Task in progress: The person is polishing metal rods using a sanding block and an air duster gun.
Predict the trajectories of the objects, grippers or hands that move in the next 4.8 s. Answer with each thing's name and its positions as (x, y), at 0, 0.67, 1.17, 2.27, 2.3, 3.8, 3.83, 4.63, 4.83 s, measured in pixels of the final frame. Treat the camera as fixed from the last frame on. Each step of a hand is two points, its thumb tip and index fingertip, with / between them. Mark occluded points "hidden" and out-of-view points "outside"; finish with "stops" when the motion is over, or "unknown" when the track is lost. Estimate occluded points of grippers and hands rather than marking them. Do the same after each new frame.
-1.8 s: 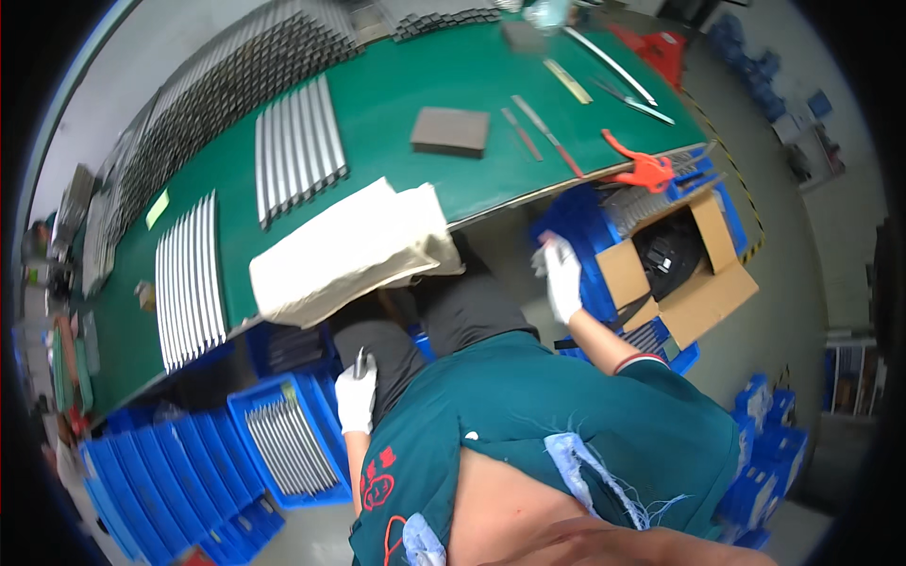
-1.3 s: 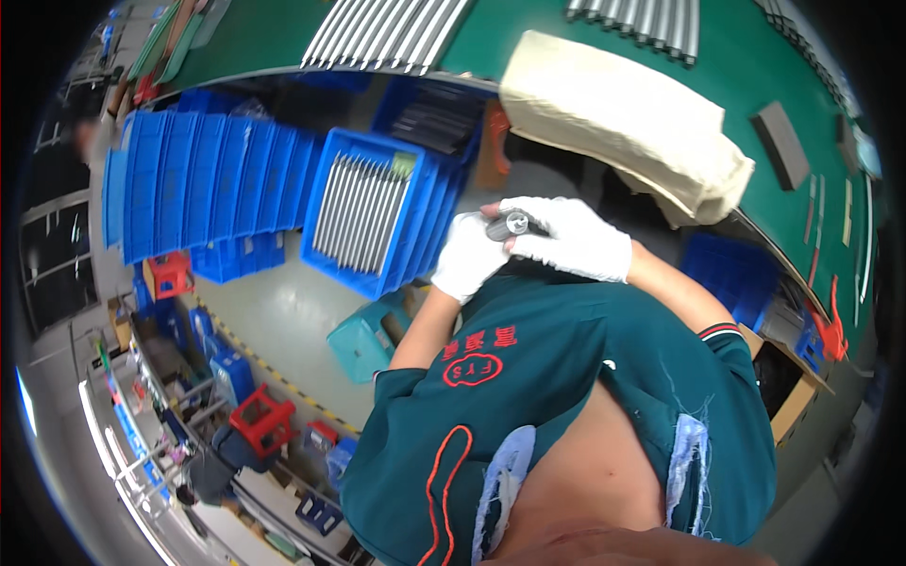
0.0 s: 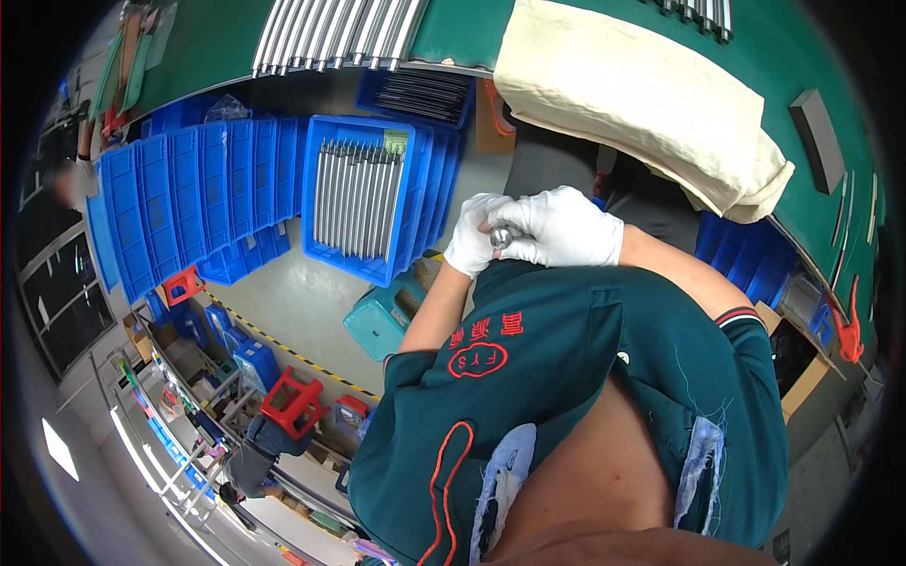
silver metal rod: (500, 236) (493, 238) (492, 239) (528, 241) (537, 236) hidden hidden hidden hidden
left hand: (523, 247)/(511, 215) (524, 246)/(511, 232) (516, 243)/(504, 226) (535, 245)/(533, 230) (539, 241)/(539, 229) unknown
right hand: (503, 251)/(494, 228) (494, 258)/(492, 230) (493, 258)/(486, 230) (513, 269)/(509, 232) (517, 267)/(516, 233) (682, 148)/(671, 115) (681, 149)/(671, 118) (679, 134)/(667, 115) (681, 137)/(669, 117)

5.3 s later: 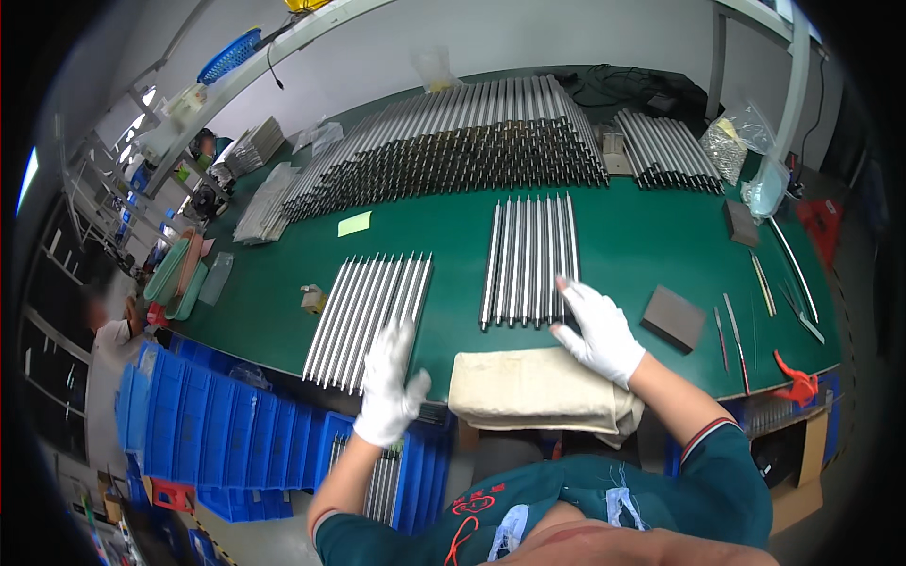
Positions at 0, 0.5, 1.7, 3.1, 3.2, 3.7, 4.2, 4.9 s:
silver metal rod: (573, 252) (593, 247) (570, 421) (558, 428) (557, 429) (559, 429) (558, 431) (584, 450)
left hand: (423, 369)/(402, 323) (419, 475)/(402, 457) (553, 372)/(539, 357) (552, 382)/(550, 372) (549, 381)/(543, 363) (552, 382)/(552, 377) (554, 381)/(552, 378) (595, 476)/(594, 454)
right hand: (560, 329)/(562, 290) (586, 279)/(600, 258) (563, 477)/(576, 490) (589, 455)/(572, 483) (589, 454)/(572, 484) (586, 455)/(568, 477) (589, 451)/(570, 479) (553, 446)/(546, 436)

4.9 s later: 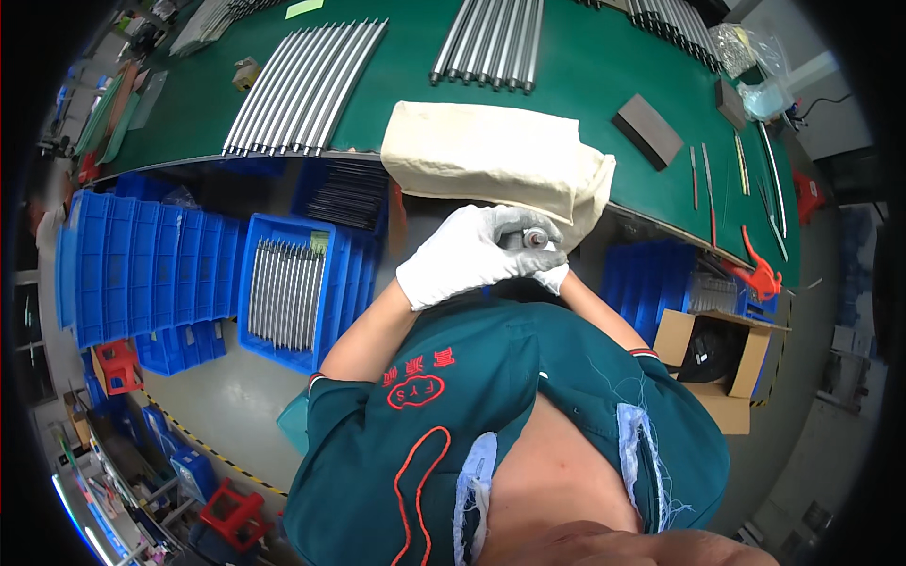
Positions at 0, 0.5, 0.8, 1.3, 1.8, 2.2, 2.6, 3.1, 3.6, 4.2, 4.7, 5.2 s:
silver metal rod: (535, 241) (527, 272) (544, 249) (459, 262) (517, 213) (523, 218) stops
left hand: (552, 260)/(550, 237) (530, 266)/(543, 277) (535, 282)/(537, 260) (473, 270)/(474, 263) (465, 151)/(459, 150) (519, 184)/(538, 209) (523, 188)/(540, 213) (525, 188)/(543, 210) (524, 186)/(543, 207) (524, 186)/(542, 206) (522, 184)/(540, 210) (528, 183)/(545, 214)
right hand: (494, 245)/(487, 232) (490, 266)/(484, 251) (483, 264)/(478, 247) (562, 250)/(535, 244) (514, 291)/(521, 295) (536, 266)/(508, 274) (542, 266)/(513, 284) (541, 258)/(511, 276) (540, 253)/(513, 278) (541, 251)/(513, 276) (538, 261)/(517, 264) (635, 138)/(647, 109)

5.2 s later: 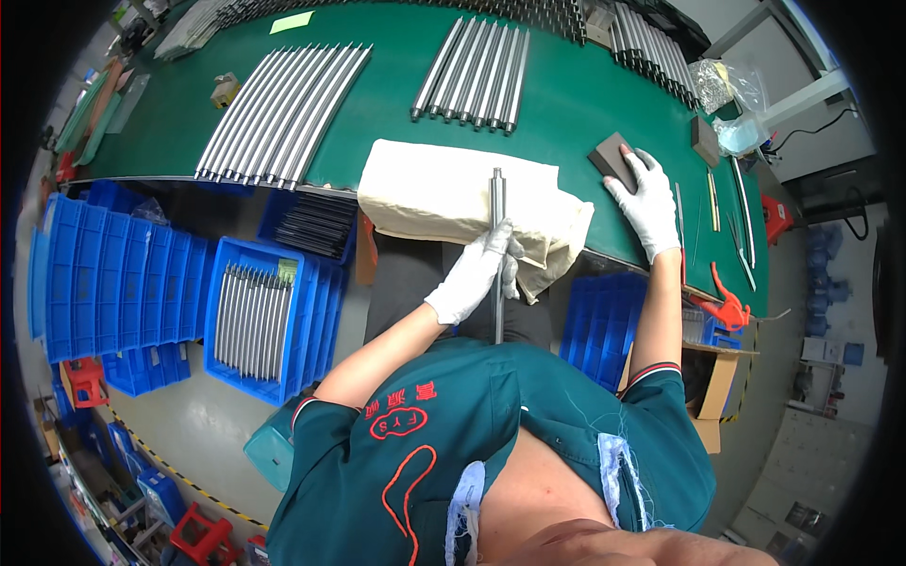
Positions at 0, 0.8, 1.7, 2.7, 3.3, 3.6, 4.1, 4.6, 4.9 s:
silver metal rod: (498, 258) (503, 253) (498, 258) (503, 263) (495, 265) (458, 271) (366, 292) (384, 307) (387, 319)
gray-brown sanding block: (619, 166) (526, 164) (620, 175) stops
orange air duster gun: (729, 311) (729, 311) (729, 311) (729, 311) (729, 311) (729, 311) (738, 322) (521, 338) (512, 340)
left hand: (504, 224)/(519, 255) (521, 232)/(523, 262) (523, 237)/(520, 260) (522, 240)/(517, 253) (519, 239)/(522, 247) (465, 228)/(469, 262) (388, 290)/(370, 302) (393, 308)/(387, 310) (395, 318)/(389, 318)
right hand: (611, 178)/(625, 149) (533, 163)/(527, 153) (542, 322)/(530, 303) (511, 304)/(480, 319) (531, 305)/(495, 317) (658, 310)/(643, 308) (725, 314)/(724, 309) (518, 356)/(511, 331) (512, 349)/(512, 329)

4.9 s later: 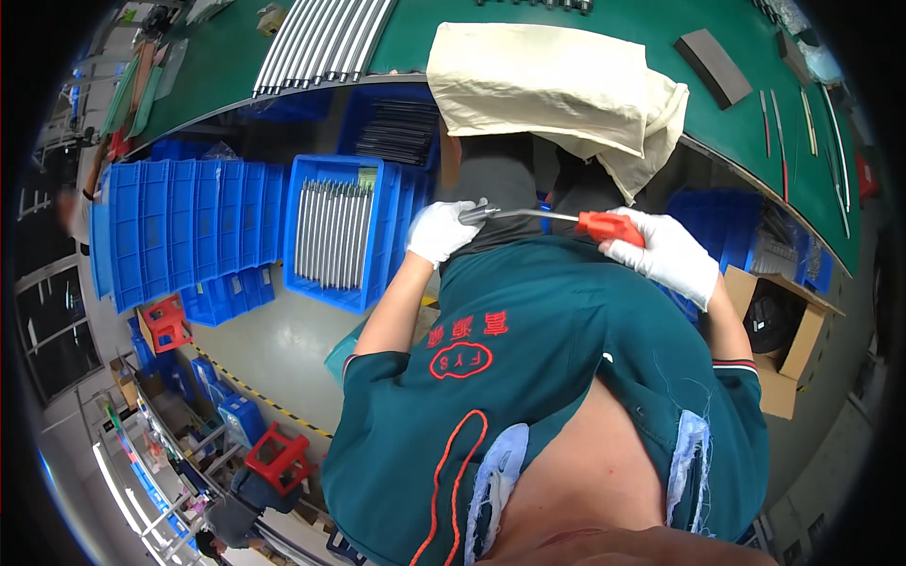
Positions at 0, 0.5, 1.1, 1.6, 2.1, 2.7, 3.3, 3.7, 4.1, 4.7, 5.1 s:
silver metal rod: (474, 215) (478, 213) (451, 205) (429, 189) (430, 192) (453, 219) (449, 224) (457, 226) (462, 233) stops
orange air duster gun: (609, 228) (608, 217) (817, 197) (813, 244) stops
left hand: (482, 214)/(476, 214) (480, 209)/(469, 215) (466, 200)/(453, 211) (444, 187)/(429, 203) (444, 188)/(433, 208) (471, 226)/(465, 217) (477, 232)/(461, 218) (470, 235)/(460, 216) (473, 246)/(468, 231) (473, 255)/(468, 247) (474, 260)/(471, 251)
right hand: (607, 243)/(607, 223) (603, 243)/(605, 226) (783, 192)/(774, 163) (796, 221)/(799, 230) (707, 216)/(708, 211) (458, 230)/(442, 211) (447, 228)/(439, 215) (456, 228)/(443, 213) (456, 229)/(448, 220) (462, 249)/(456, 232) (457, 248)/(461, 232)

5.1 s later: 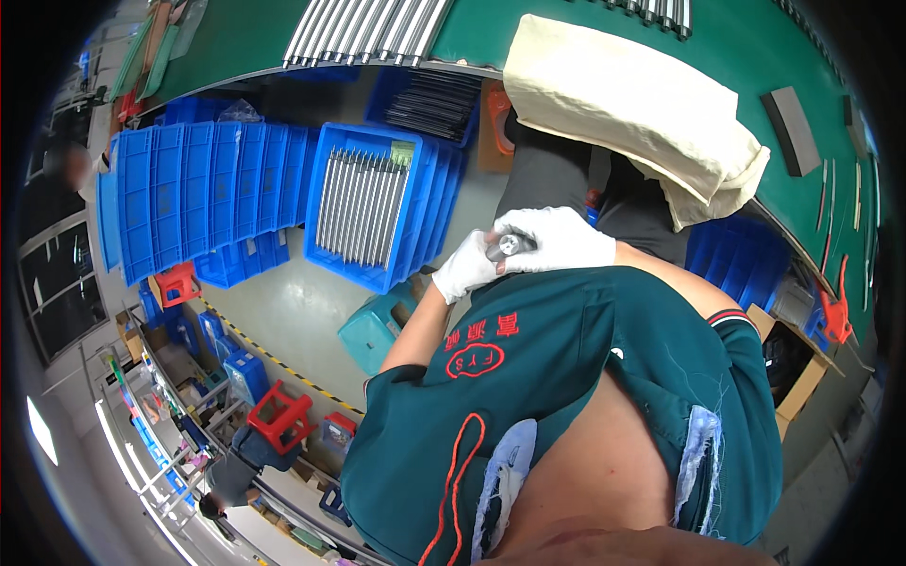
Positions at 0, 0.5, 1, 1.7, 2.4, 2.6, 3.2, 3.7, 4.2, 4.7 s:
silver metal rod: (507, 246) (507, 250) (507, 252) (509, 248) (582, 162) (589, 169) (595, 175) (600, 181) (600, 187) (631, 201)
gray-brown sanding block: (790, 130) (790, 130) (790, 130) (790, 130) (790, 130) (787, 118) (641, 173) (711, 161) (811, 124) (811, 124)
left hand: (512, 266)/(509, 254) (516, 261)/(515, 247) (513, 265)/(515, 249) (516, 261)/(515, 252) (603, 196)/(587, 195) (608, 192)/(594, 197) (634, 202)/(624, 164) (635, 190)/(613, 181) (627, 199)/(611, 200) (598, 240)/(582, 228)
right hand: (502, 264)/(506, 242) (508, 266)/(508, 238) (509, 266)/(509, 238) (512, 267)/(506, 239) (765, 119)/(786, 69) (777, 133)/(801, 109) (650, 232)/(631, 178) (718, 210)/(697, 177) (760, 145)/(766, 85) (667, 145)/(668, 193)

